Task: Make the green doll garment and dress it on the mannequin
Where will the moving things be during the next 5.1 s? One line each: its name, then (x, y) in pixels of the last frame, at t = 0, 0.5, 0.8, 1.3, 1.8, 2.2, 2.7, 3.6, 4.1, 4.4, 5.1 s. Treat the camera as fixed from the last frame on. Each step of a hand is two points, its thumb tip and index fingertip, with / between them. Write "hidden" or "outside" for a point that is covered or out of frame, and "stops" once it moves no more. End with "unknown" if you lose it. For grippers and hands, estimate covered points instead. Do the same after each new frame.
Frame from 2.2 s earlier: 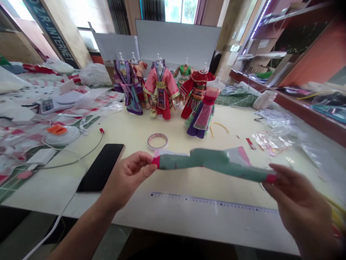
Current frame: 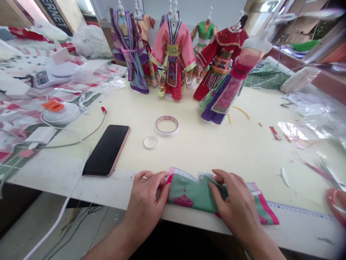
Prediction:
green doll garment with pink trim: (210, 195) (210, 194) (211, 194) (211, 195) (211, 195) (215, 194) (217, 195) (217, 196) (212, 198) stops
left hand: (168, 183)/(170, 175) (168, 180)/(172, 166) (167, 180)/(172, 164) (168, 179)/(172, 163) (168, 179)/(172, 163) (169, 179)/(172, 163) (169, 179)/(172, 173) (171, 181)/(173, 177) stops
right hand: (214, 182)/(213, 173) (212, 181)/(213, 169) (215, 181)/(215, 168) (217, 183)/(216, 169) (218, 182)/(217, 168) (193, 202)/(182, 192) (184, 202)/(176, 197) (185, 200)/(177, 196) (188, 167)/(188, 171) (186, 166)/(187, 172) (185, 169)/(183, 173)

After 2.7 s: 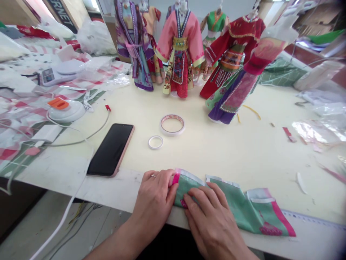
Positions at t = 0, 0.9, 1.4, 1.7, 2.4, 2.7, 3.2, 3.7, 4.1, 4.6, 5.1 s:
green doll garment with pink trim: (226, 201) (226, 201) (220, 204) stops
right hand: (192, 207)/(182, 201) (192, 205)/(184, 201) (195, 169)/(195, 174) (193, 169)/(194, 175) (192, 172)/(190, 175) (192, 173)/(185, 171) (190, 176)/(177, 174) (188, 177)/(177, 177) (187, 177)/(180, 180) (188, 178)/(180, 180) (187, 177)/(177, 176)

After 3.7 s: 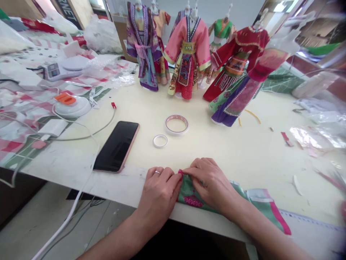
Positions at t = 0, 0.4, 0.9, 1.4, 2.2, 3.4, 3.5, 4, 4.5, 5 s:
left hand: (181, 180)/(183, 178) (181, 180)/(183, 177) (180, 180)/(181, 172) (180, 180)/(181, 175) (180, 180)/(178, 179) (181, 180)/(182, 174) (181, 180)/(182, 174) (181, 182)/(182, 172) (195, 196)/(193, 190) (195, 196)/(195, 185)
right hand: (192, 175)/(182, 174) (192, 175)/(185, 178) (192, 176)/(184, 177) (192, 175)/(181, 174) (192, 176)/(182, 175) (202, 177)/(197, 180) (202, 177)/(198, 181) (202, 177)/(198, 182) (202, 177)/(198, 181) (202, 180)/(198, 183)

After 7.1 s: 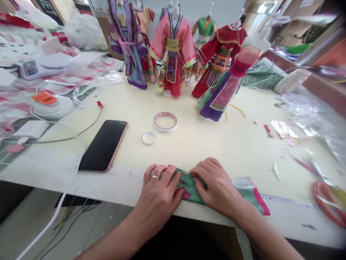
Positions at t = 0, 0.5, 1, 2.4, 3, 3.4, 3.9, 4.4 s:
green doll garment with pink trim: (210, 190) (210, 190) (210, 190) (210, 190) (213, 192) (213, 192) (220, 193) (215, 191)
left hand: (183, 187)/(182, 174) (183, 186)/(186, 175) (182, 187)/(187, 181) (183, 186)/(186, 175) (163, 178)/(165, 160) (178, 196)/(183, 176) (176, 192)/(184, 175) (184, 202)/(191, 188)
right hand: (197, 177)/(191, 177) (197, 172)/(195, 178) (198, 172)/(195, 177) (195, 179)/(191, 181) (197, 180)/(187, 177) (194, 183)/(188, 175) (263, 199)/(257, 186) (262, 211)/(253, 202)

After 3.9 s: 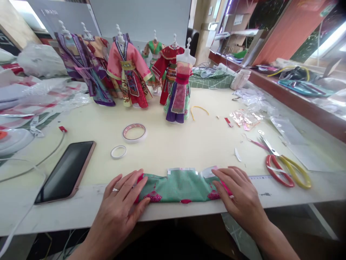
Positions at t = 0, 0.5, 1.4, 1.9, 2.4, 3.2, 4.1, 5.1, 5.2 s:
green doll garment with pink trim: (183, 187) (183, 186) (180, 186) (180, 187) (180, 186) (180, 186) (178, 184) (173, 185) (173, 184)
left hand: (145, 198)/(149, 179) (155, 205)/(160, 190) (139, 181)/(141, 177) (142, 184)/(142, 182) (137, 175)/(137, 162) (135, 194)/(136, 181) (139, 191)/(140, 171) (209, 176)/(208, 177) (207, 175)/(206, 177)
right hand: (217, 182)/(211, 171) (222, 193)/(215, 186) (224, 193)/(218, 186) (223, 193)/(217, 185) (222, 193)/(218, 185) (221, 192)/(217, 184) (223, 191)/(218, 184) stops

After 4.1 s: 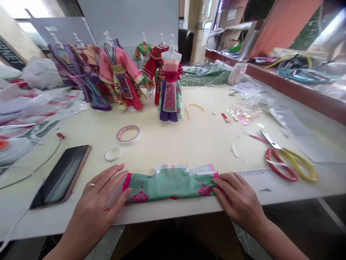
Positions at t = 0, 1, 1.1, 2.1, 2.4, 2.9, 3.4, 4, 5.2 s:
green doll garment with pink trim: (172, 183) (165, 184) (166, 183) (166, 178) (167, 178) (167, 177) (171, 176) (175, 174) (176, 175)
left hand: (131, 192)/(131, 172) (203, 174)/(203, 175) (202, 173)/(201, 175) (205, 170)/(206, 175) (202, 168)/(202, 173) (200, 167)/(203, 167) (210, 168)/(210, 172) (210, 164)/(210, 159) (208, 166)/(210, 173)
right hand: (218, 189)/(213, 181) (218, 188)/(212, 180) (218, 188)/(212, 180) (216, 170)/(212, 174) (219, 171)/(218, 176) (220, 172)/(214, 173) (216, 170)/(215, 173) (219, 168)/(216, 172) (217, 171)/(216, 177)

